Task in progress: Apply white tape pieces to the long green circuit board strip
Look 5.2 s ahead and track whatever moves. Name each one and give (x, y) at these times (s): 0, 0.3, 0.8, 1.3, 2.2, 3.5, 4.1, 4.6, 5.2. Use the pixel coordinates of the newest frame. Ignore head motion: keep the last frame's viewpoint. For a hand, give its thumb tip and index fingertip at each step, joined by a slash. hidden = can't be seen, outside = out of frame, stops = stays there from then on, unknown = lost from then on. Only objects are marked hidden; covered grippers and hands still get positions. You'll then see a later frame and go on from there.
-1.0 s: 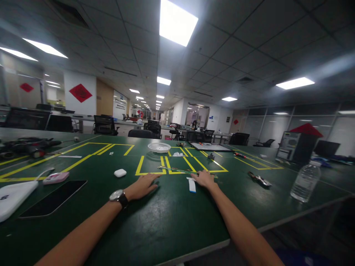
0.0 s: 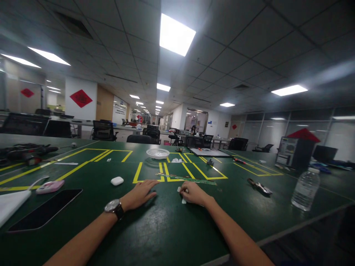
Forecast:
long green circuit board strip: (186, 179) (186, 179) (184, 179) (170, 184) (146, 219) (141, 228) (148, 211) (185, 177) (186, 179)
white ribbon cable with tape: (183, 196) (182, 216) (182, 215) (182, 215) (181, 217) (176, 214) (178, 211) (191, 189) (192, 192)
left hand: (156, 193)/(160, 183) (155, 195)/(160, 186) (155, 187)/(159, 182) (157, 187)/(160, 182) (157, 200)/(163, 192) (158, 200)/(165, 193) (155, 188)/(159, 182) stops
right hand: (183, 193)/(180, 195) (172, 203)/(168, 206) (181, 183)/(187, 181) (169, 189)/(173, 185) (169, 214)/(163, 204) (163, 202)/(165, 202) (165, 195)/(161, 197) (193, 179)/(198, 180) (190, 181)/(198, 177)

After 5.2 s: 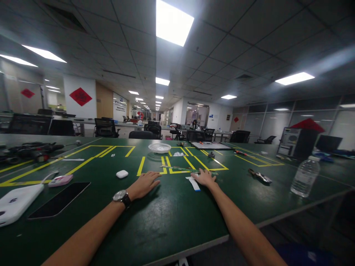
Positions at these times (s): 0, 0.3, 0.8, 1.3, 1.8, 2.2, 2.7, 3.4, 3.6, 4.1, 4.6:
long green circuit board strip: (187, 171) (187, 171) (187, 171) (175, 173) (157, 209) (157, 208) (158, 209) (152, 213) (152, 212) (154, 211) (174, 177)
white ribbon cable with tape: (194, 183) (189, 178) (175, 197) (175, 198) (175, 198) (173, 198) (179, 204) (175, 201) (175, 201) (178, 201) (196, 186)
left hand: (159, 181)/(162, 177) (160, 180)/(163, 176) (160, 179)/(163, 176) (158, 176)/(162, 173) (159, 187)/(164, 180) (159, 192)/(162, 185) (159, 194)/(161, 187) (158, 197)/(164, 187) (158, 197)/(164, 187) (160, 191)/(165, 183) (157, 181)/(160, 176)
right hand: (192, 173)/(200, 169) (190, 177)/(191, 179) (178, 188)/(173, 192) unknown

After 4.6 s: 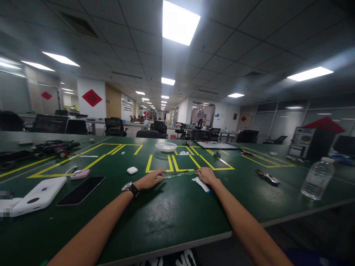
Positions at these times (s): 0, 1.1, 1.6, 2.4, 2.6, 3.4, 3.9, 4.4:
long green circuit board strip: (180, 174) (189, 170) (183, 171) (174, 199) (174, 200) (175, 203) stops
white ribbon cable with tape: (202, 184) (206, 183) (201, 194) (201, 194) (201, 194) (196, 195) (194, 195) (191, 193)
left hand: (165, 178)/(167, 173) (165, 180)/(168, 176) (164, 179)/(168, 175) (170, 184)/(174, 178) (172, 186)/(175, 178) (176, 191)/(180, 181) stops
right hand: (197, 173)/(196, 174) (206, 174)/(205, 176) (196, 173)/(194, 173) (176, 193)/(171, 190) (184, 185)/(182, 182) (185, 187)/(182, 183) (182, 187)/(179, 179) (181, 186)/(181, 187)

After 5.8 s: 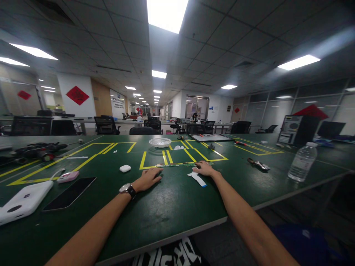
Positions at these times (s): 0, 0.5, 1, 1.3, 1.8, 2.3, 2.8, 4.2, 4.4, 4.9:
long green circuit board strip: (182, 165) (180, 165) (180, 165) (175, 166) (162, 197) (165, 198) (165, 198) (169, 173) (182, 164) (183, 164)
white ribbon cable with tape: (198, 179) (199, 178) (184, 181) (181, 182) (181, 182) (185, 189) (181, 192) (192, 181) (194, 174) (193, 178)
left hand: (161, 177)/(163, 170) (161, 175)/(164, 169) (161, 176)/(164, 169) (161, 172)/(164, 166) (165, 181)/(169, 174) (167, 185)/(168, 178) (167, 185)/(168, 178) (159, 169)/(163, 164) (160, 170)/(164, 167) (161, 174)/(165, 170)
right hand: (193, 169)/(195, 163) (194, 169)/(192, 170) (179, 171)/(177, 171) (183, 164)/(184, 165) (179, 181)/(166, 182) (178, 183)/(172, 181) (173, 184)/(171, 182) (183, 166)/(183, 169) (197, 163)/(198, 166) (197, 166)/(197, 163)

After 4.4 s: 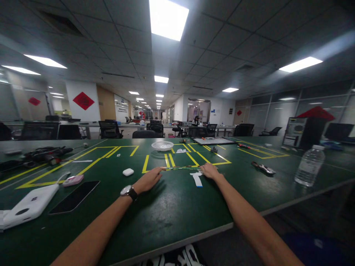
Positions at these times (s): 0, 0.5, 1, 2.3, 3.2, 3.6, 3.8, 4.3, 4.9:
long green circuit board strip: (185, 168) (186, 168) (186, 168) (186, 168) (184, 169) (165, 180) (165, 197) (169, 201) (170, 200)
white ribbon cable with tape: (197, 179) (195, 183) (195, 183) (195, 183) (195, 183) (195, 183) (195, 183) (190, 191) (185, 192)
left hand: (162, 175)/(166, 171) (164, 179)/(167, 174) (165, 181)/(168, 176) (164, 183)/(168, 176) (165, 183)/(169, 177) (164, 176)/(168, 171) (164, 179)/(169, 173) (169, 188)/(171, 180) (171, 189)/(174, 181)
right hand: (200, 166)/(201, 170) (199, 170)/(200, 167) (197, 173)/(199, 167) (194, 174)/(199, 167) (188, 167)/(188, 167) (178, 172)/(176, 174) (170, 186)/(165, 186) (181, 184)/(178, 181) (176, 184)/(174, 182)

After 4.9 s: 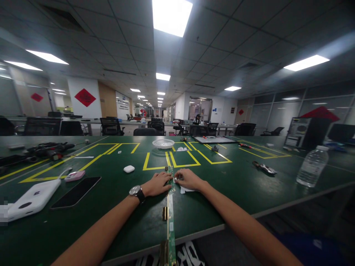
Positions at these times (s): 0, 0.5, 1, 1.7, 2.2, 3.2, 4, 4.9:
long green circuit board strip: (170, 197) (169, 197) (172, 175) (186, 167) (186, 167) (175, 170) (169, 194) (173, 195)
white ribbon cable with tape: (186, 190) (187, 189) (193, 184) (197, 180) (199, 180) (191, 182) (184, 180) (188, 187)
left hand: (172, 186)/(175, 179) (171, 186)/(175, 180) (165, 170)/(167, 169) (168, 177)/(169, 174) (167, 176)/(169, 172) (167, 175)/(169, 171) (172, 185)/(175, 180) (175, 187)/(178, 179)

